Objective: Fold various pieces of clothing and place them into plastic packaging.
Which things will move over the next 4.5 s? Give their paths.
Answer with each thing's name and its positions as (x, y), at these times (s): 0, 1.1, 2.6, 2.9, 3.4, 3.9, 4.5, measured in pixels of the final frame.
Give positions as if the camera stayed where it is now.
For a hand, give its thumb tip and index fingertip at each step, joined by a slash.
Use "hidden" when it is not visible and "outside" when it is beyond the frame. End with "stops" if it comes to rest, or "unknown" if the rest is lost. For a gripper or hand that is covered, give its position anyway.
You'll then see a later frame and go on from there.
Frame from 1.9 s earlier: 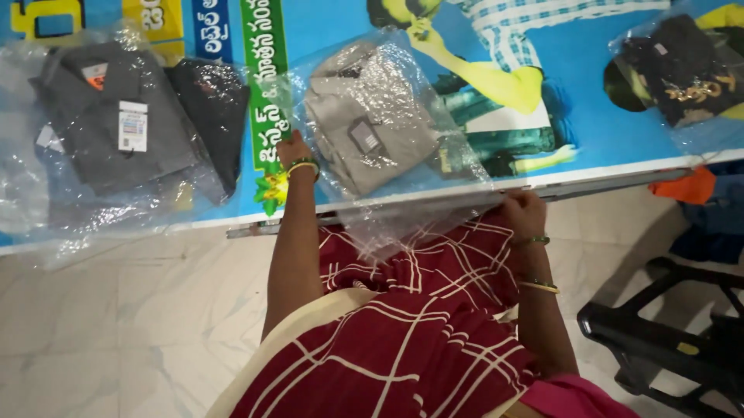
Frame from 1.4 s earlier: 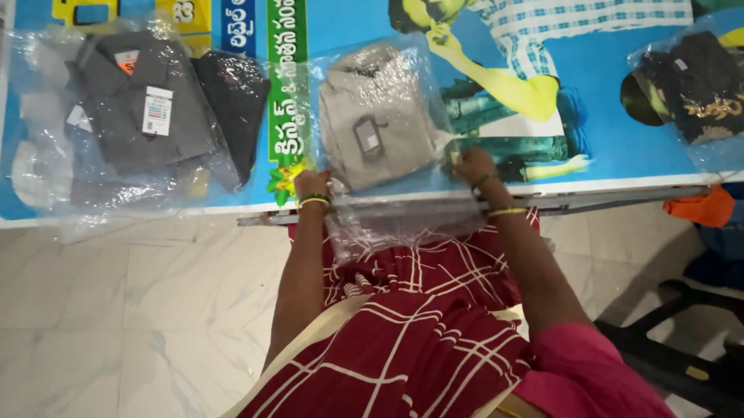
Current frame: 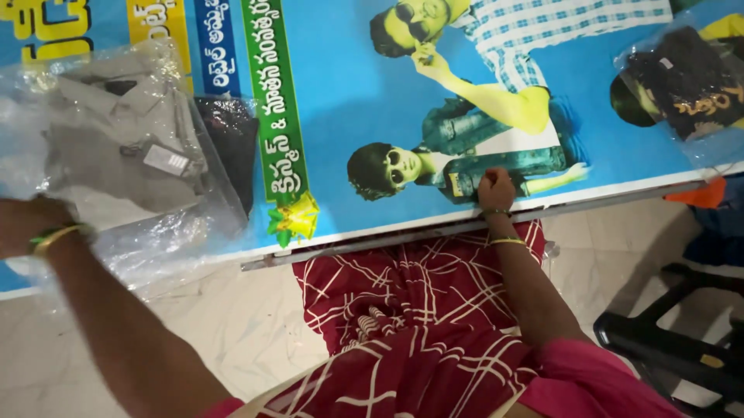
black T-shirt with gold print: (688, 84) (688, 84) (559, 149) (555, 150) (552, 143) (523, 234) (578, 264)
small clear plastic bag: (686, 91) (686, 91) (572, 162) (567, 158) (561, 149) (547, 250) (560, 269)
right hand: (485, 176)/(488, 170) (624, 157)/(665, 130) (628, 202)/(624, 206) (636, 189)/(627, 183) (573, 173)/(574, 164) (566, 249)/(569, 233) (632, 272)/(636, 266)

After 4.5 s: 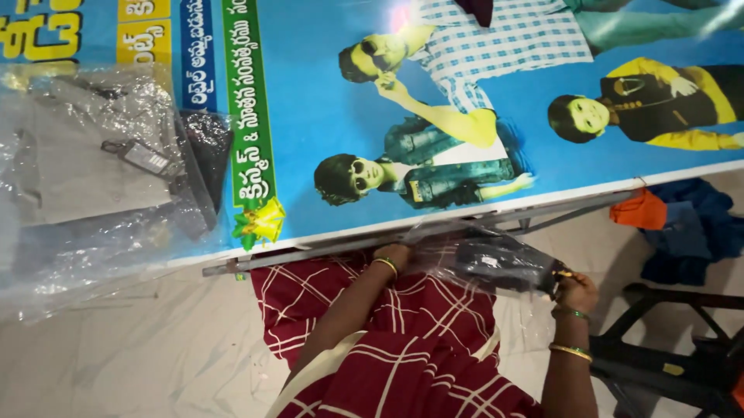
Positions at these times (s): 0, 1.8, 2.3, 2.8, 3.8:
black T-shirt with gold print: (509, 265) hidden (179, 320) (241, 326) (178, 351)
small clear plastic bag: (482, 258) (430, 293) stops
left hand: (402, 263)/(405, 260) outside/(232, 417) (246, 348)/(241, 321) (321, 334)/(327, 316) (60, 402)/(66, 393)

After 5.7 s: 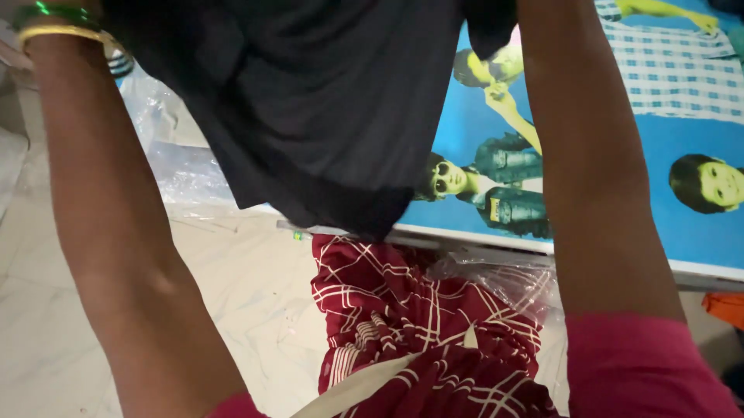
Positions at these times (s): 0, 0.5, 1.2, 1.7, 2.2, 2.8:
black T-shirt with gold print: hidden (368, 99) (483, 154) (491, 173) (478, 155) (504, 153)

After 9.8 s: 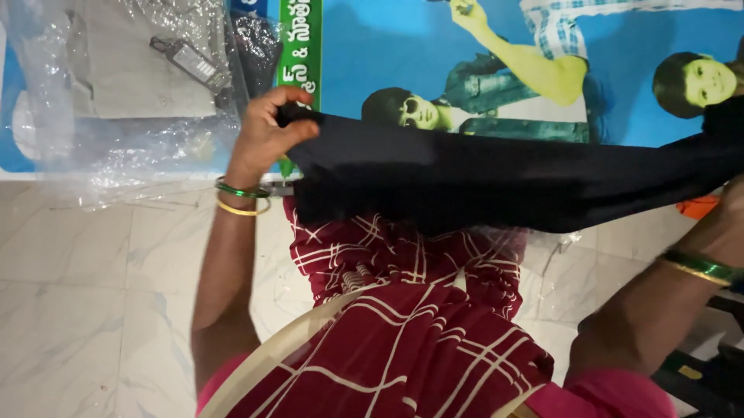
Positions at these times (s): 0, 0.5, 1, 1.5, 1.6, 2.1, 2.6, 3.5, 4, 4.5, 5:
black T-shirt with gold print: (488, 180) (472, 149) (447, 36) (431, 76) (432, 66) (430, 61) (442, 47) (448, 79) (448, 71) (449, 77) (451, 78)
left hand: (309, 115)/(302, 96) (283, 68)/(293, 64) outside (359, 57)/(337, 31) (359, 55)/(336, 28) (359, 61)/(335, 38) (354, 59)/(331, 33) (354, 168)/(353, 160) (350, 133)/(336, 110) (341, 124)/(323, 102) (327, 148)/(298, 133)

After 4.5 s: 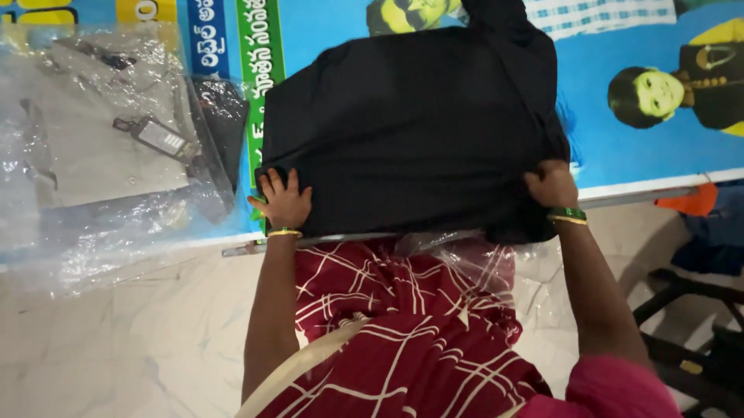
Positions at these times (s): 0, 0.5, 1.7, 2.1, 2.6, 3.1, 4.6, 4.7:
black T-shirt with gold print: (413, 134) (415, 134) (412, 146) (423, 145) (419, 147) (416, 126) (415, 113) (415, 111)
left hand: (310, 190)/(290, 169) (300, 214)/(268, 203) (290, 219)/(268, 224) (279, 226)/(264, 223) (271, 233)/(262, 224) (294, 169)/(279, 161) (316, 186)/(290, 169) (316, 186)/(291, 169)
right hand: (525, 178)/(539, 166) (550, 221)/(562, 211) (537, 250)/(538, 247) (623, 233)/(620, 228) (577, 249)/(578, 238) (606, 147)/(598, 143) (543, 142)/(550, 126) (559, 151)/(561, 139)

